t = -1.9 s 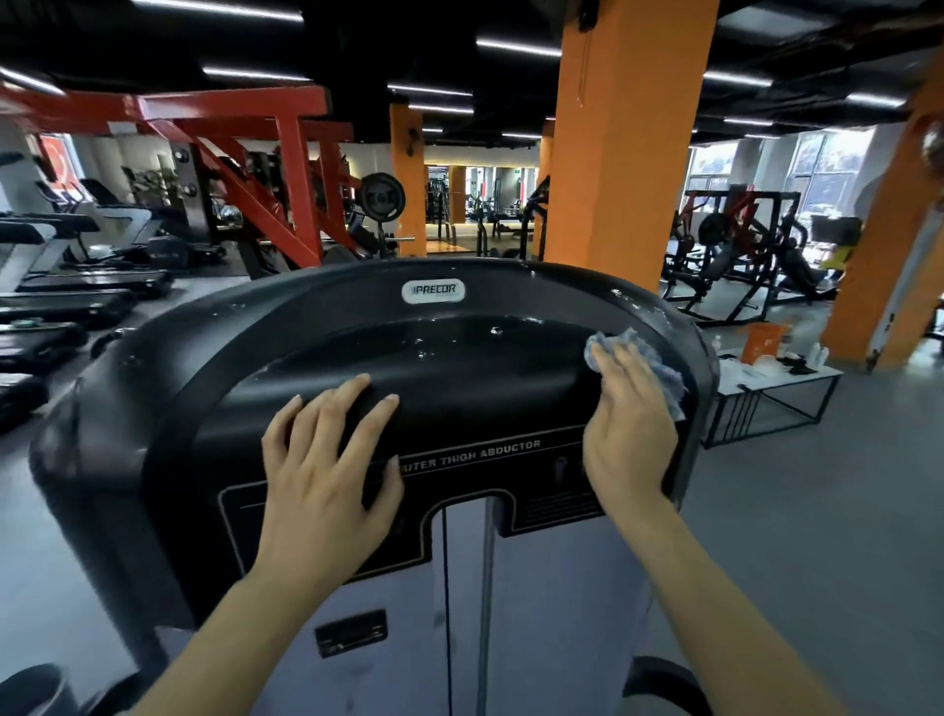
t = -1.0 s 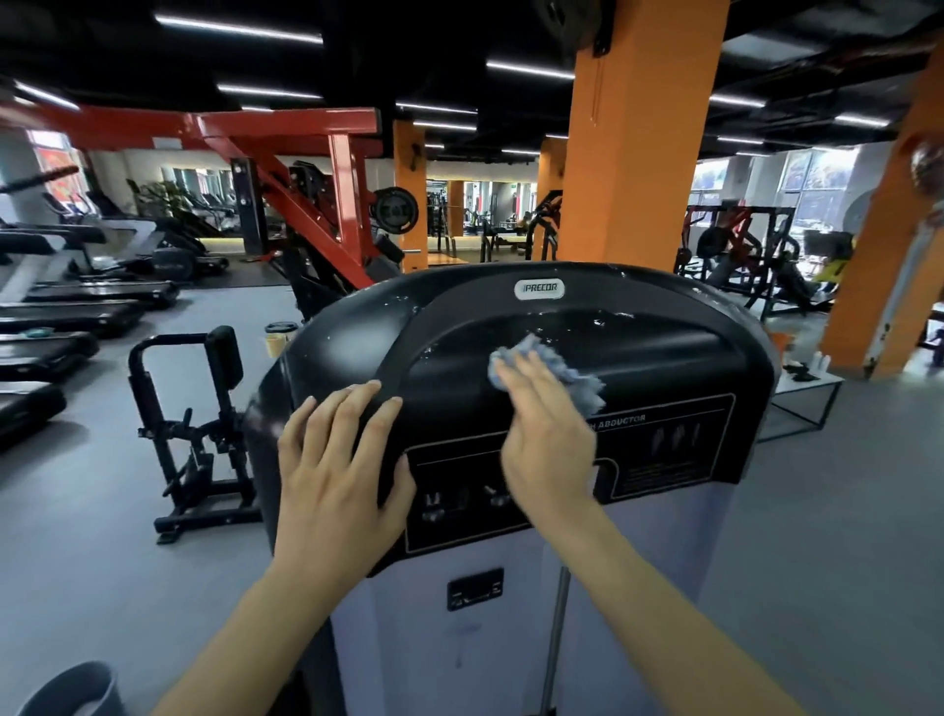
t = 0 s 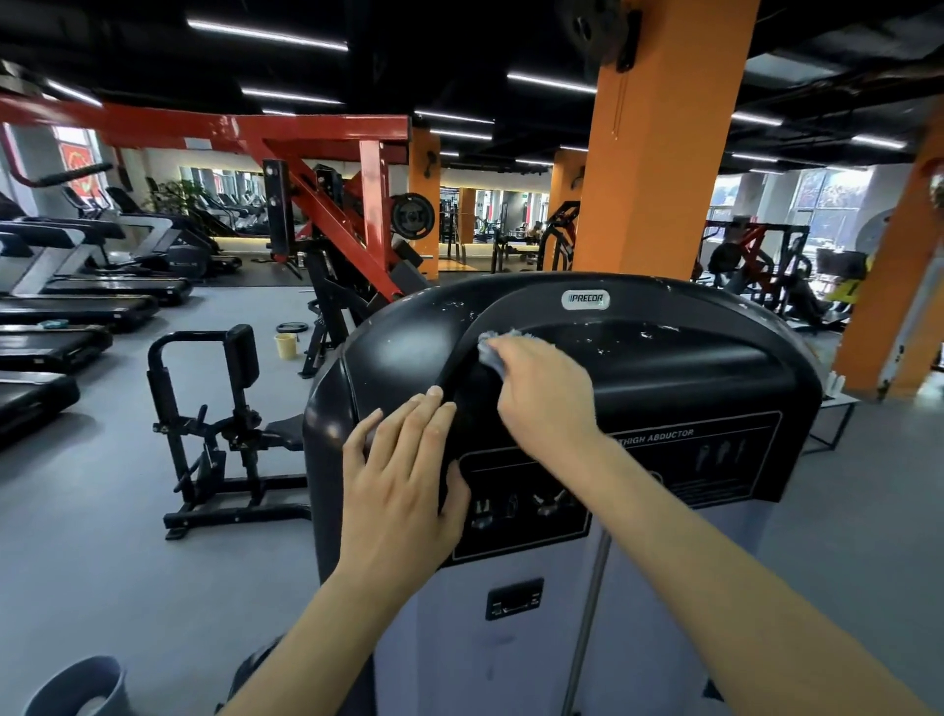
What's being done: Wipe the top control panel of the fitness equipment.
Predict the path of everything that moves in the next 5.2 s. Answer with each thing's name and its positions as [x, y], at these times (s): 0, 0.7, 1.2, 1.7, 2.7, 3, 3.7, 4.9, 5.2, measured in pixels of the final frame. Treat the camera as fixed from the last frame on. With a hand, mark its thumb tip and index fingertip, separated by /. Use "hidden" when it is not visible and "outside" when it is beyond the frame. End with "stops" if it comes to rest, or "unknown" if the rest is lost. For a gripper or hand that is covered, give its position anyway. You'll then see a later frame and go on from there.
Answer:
blue cleaning cloth: [493, 348] [518, 335] [524, 336] [529, 328] [626, 319] [696, 325] [732, 332] [734, 330] [761, 347]
left hand: [447, 461]/[441, 408] [454, 450]/[450, 400] [510, 430]/[501, 378] [518, 413]/[506, 376] [614, 389]/[598, 361] [622, 388]/[604, 362] [683, 380]/[668, 360] [690, 383]/[670, 355] [693, 383]/[673, 356]
right hand: [503, 356]/[490, 352] [536, 337]/[520, 344] [536, 339]/[514, 339] [530, 341]/[520, 337] [633, 329]/[616, 332] [699, 342]/[686, 356] [746, 349]/[720, 348] [730, 347]/[708, 333] [772, 380]/[758, 349]

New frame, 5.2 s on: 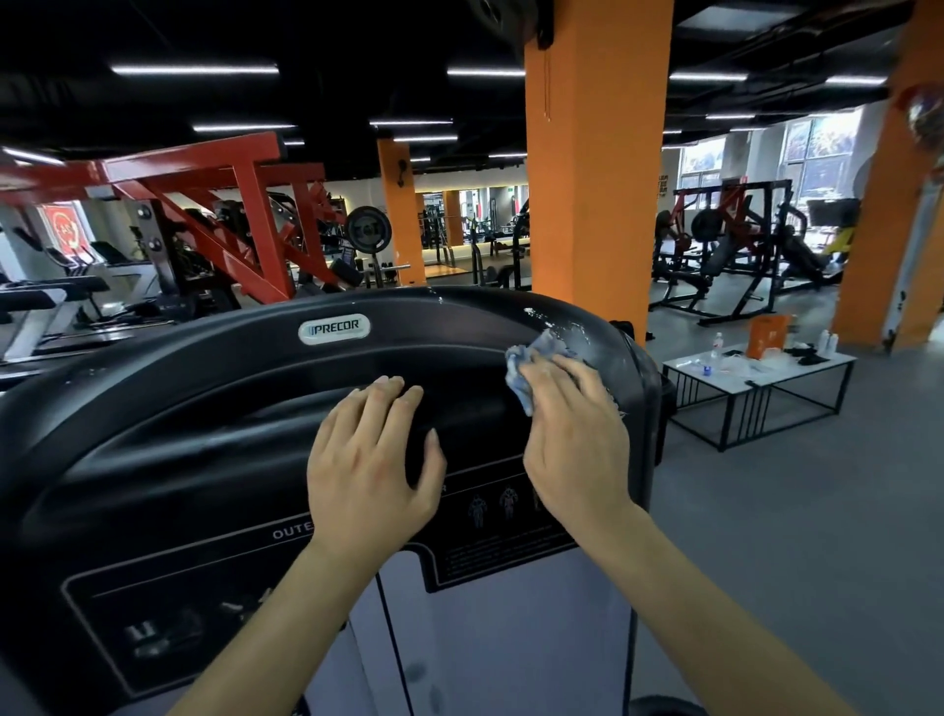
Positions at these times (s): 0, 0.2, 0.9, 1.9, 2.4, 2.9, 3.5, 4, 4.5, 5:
blue cleaning cloth: [534, 363] [499, 345] [459, 362] [20, 564] [14, 584] outside [60, 640] [359, 456] [624, 399] [631, 419]
left hand: [425, 427]/[408, 392] [421, 422]/[405, 390] [296, 496]/[291, 444] outside outside outside outside [274, 581]/[285, 519] [551, 477]/[559, 404] [542, 472]/[565, 403]
right hand: [548, 404]/[532, 366] [491, 373]/[474, 351] [425, 395]/[426, 364] [21, 618]/outside [7, 646]/outside outside [77, 700]/outside [385, 493]/[351, 457] [617, 439]/[631, 401] [614, 462]/[643, 422]

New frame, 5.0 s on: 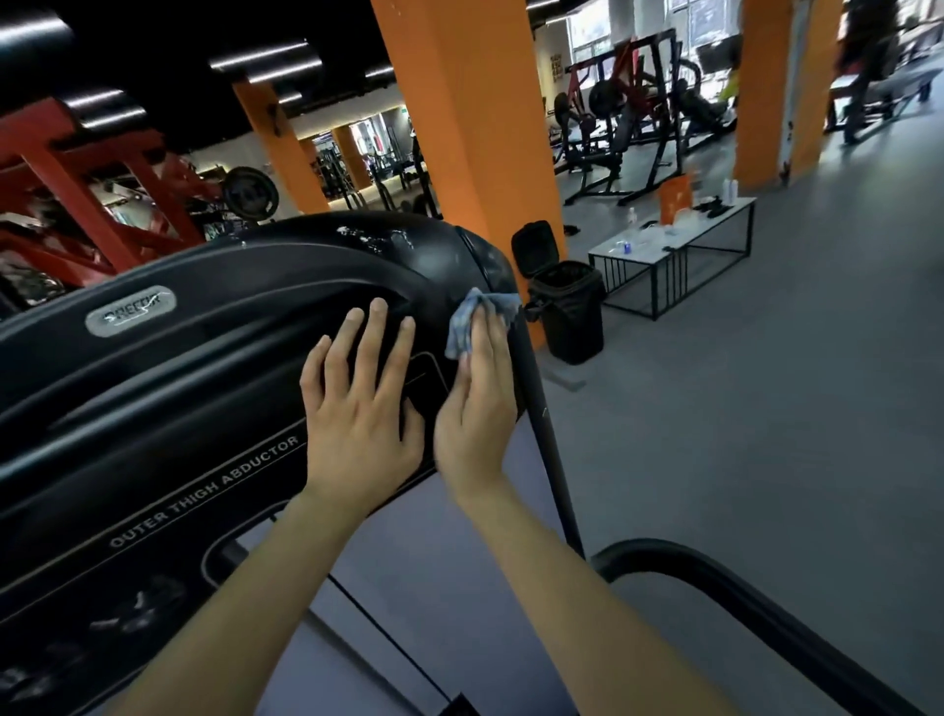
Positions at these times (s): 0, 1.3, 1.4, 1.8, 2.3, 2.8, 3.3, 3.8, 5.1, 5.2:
blue cleaning cloth: [475, 313] [404, 225] [365, 215] [387, 230] [260, 221] [278, 220] [167, 252] [140, 262] outside outside
left hand: [397, 392]/[394, 316] [340, 349]/[330, 306] [327, 345]/[321, 300] [303, 330]/[302, 319] [248, 332]/[255, 339] [188, 340]/[191, 349] [177, 347]/[183, 358] [155, 365]/[147, 381] outside outside
right hand: [470, 360]/[486, 313] [386, 259]/[390, 218] [346, 250]/[339, 209] [400, 262]/[382, 226] [296, 242]/[274, 241] [295, 230]/[275, 220] [192, 249]/[147, 246] [182, 266]/[116, 257] [9, 356]/outside outside

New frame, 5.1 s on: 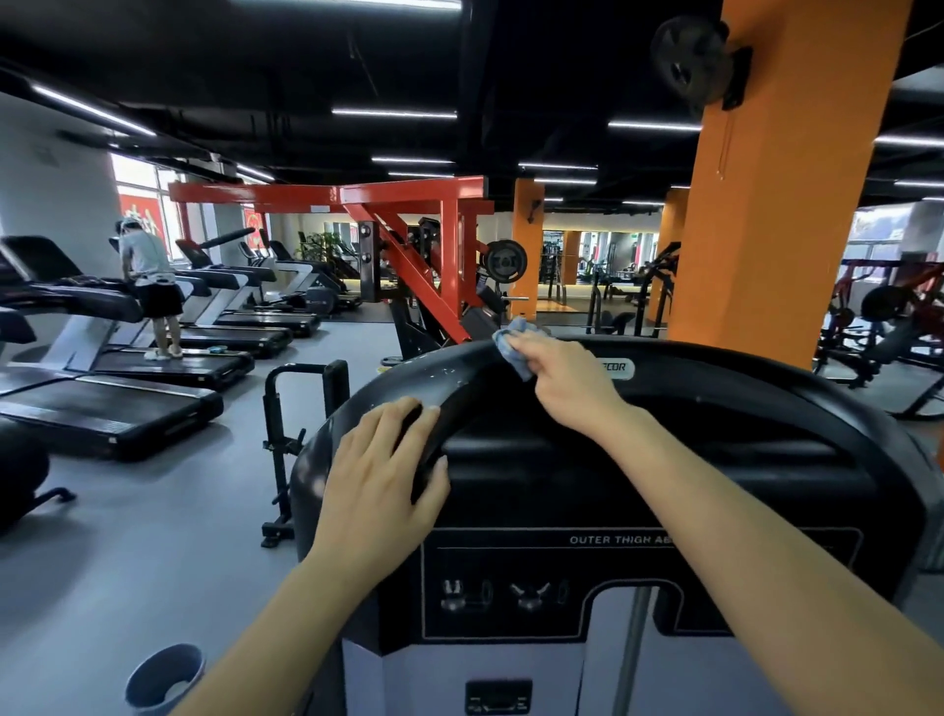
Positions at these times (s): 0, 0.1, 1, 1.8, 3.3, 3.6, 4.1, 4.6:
blue cleaning cloth: [516, 343] [507, 341] [407, 389] [350, 437] [359, 402] [388, 387] [388, 374] [343, 394]
left hand: [438, 458]/[427, 412] [415, 466]/[407, 421] [376, 521]/[311, 436] [300, 535]/[284, 456] [287, 487]/[299, 449] [294, 485]/[295, 452] [275, 468]/[282, 428] [300, 414]/[314, 381]
right hand: [543, 369]/[502, 333] [530, 372]/[492, 332] [388, 438]/[373, 401] [339, 497]/[327, 457] [336, 448]/[331, 425] [322, 426]/[331, 421] [316, 406]/[321, 396] [347, 390]/[343, 398]

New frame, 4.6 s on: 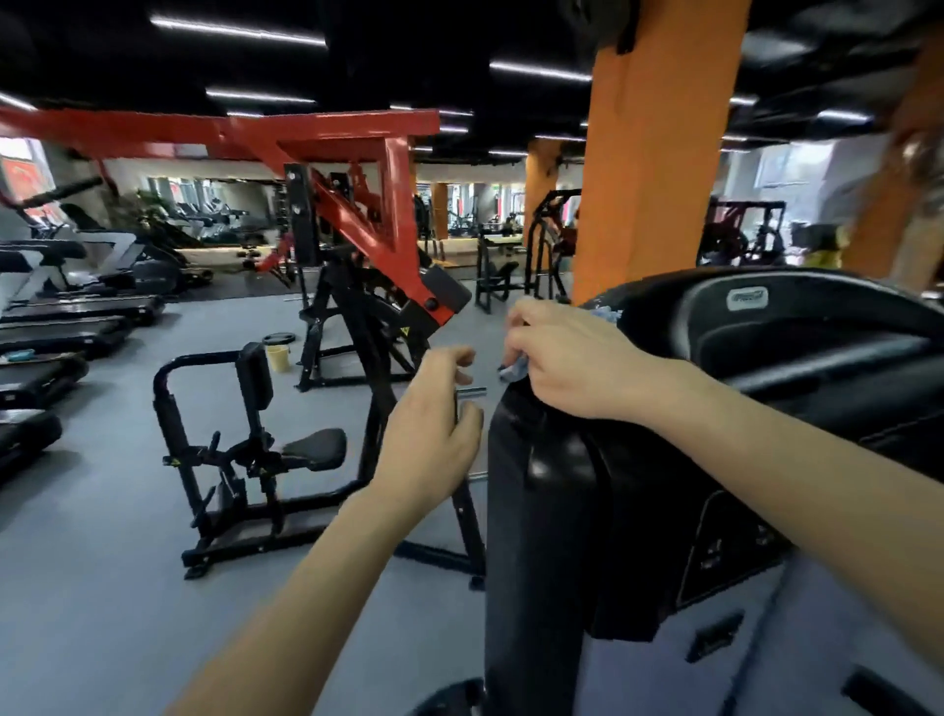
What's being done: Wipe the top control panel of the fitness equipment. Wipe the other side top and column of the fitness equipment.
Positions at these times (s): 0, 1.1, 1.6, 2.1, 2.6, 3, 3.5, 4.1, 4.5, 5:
blue cleaning cloth: [519, 363] [549, 317] [533, 321] [526, 334] [537, 322] [590, 299] [560, 331] [578, 310] stops
left hand: [465, 398]/[471, 354] [522, 366]/[543, 316] [527, 367]/[555, 326] [530, 382]/[570, 326] [536, 370]/[567, 315] [555, 359]/[574, 318] [573, 368]/[588, 321] [593, 339]/[611, 297] [608, 337]/[631, 290] [633, 319]/[657, 283]
right hand: [533, 357]/[513, 369] [546, 334]/[560, 322] [514, 334]/[547, 335] [502, 355]/[547, 333] [513, 339]/[555, 317] [564, 301]/[613, 308] [531, 336]/[572, 323] [552, 307]/[588, 297] [558, 304]/[584, 304] [551, 320]/[582, 310]

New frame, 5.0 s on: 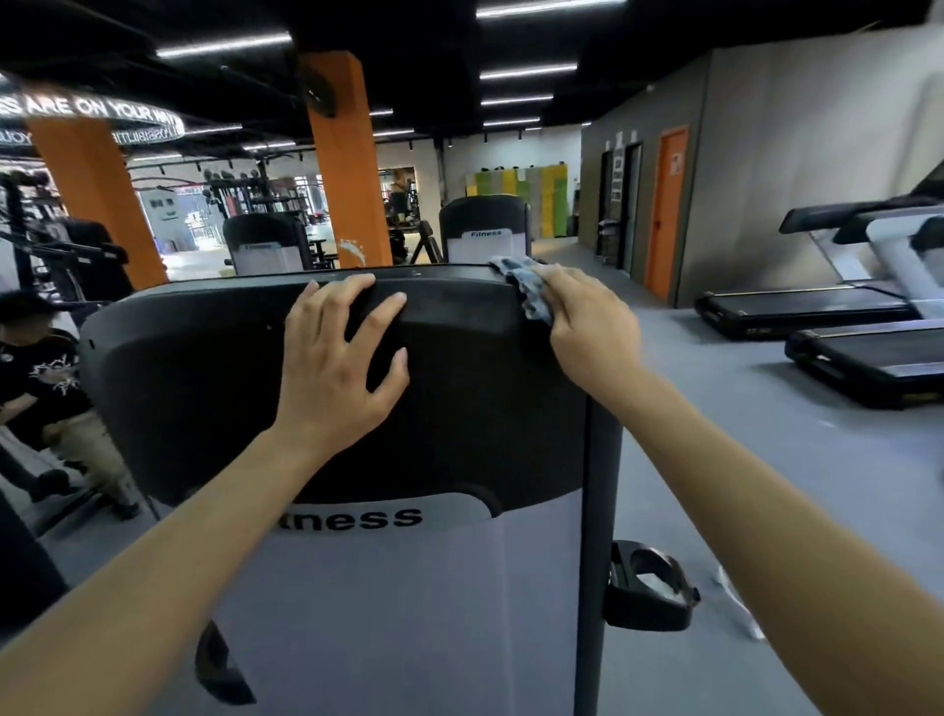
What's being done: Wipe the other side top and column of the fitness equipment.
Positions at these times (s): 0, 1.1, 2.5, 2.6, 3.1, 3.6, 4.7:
blue cleaning cloth: [527, 282] [529, 268] [545, 268] [527, 263] [430, 255] [314, 258] [312, 259]
left hand: [395, 343]/[379, 287] [410, 350]/[388, 288] [395, 356]/[384, 290] [395, 357]/[385, 290] [336, 366]/[337, 305] [274, 369]/[271, 311] [139, 387]/[142, 324]
right hand: [553, 296]/[534, 274] [566, 285]/[537, 260] [567, 276]/[559, 289] [549, 267]/[543, 266] [458, 258]/[450, 248] [320, 266]/[335, 258] [304, 261]/[338, 257]

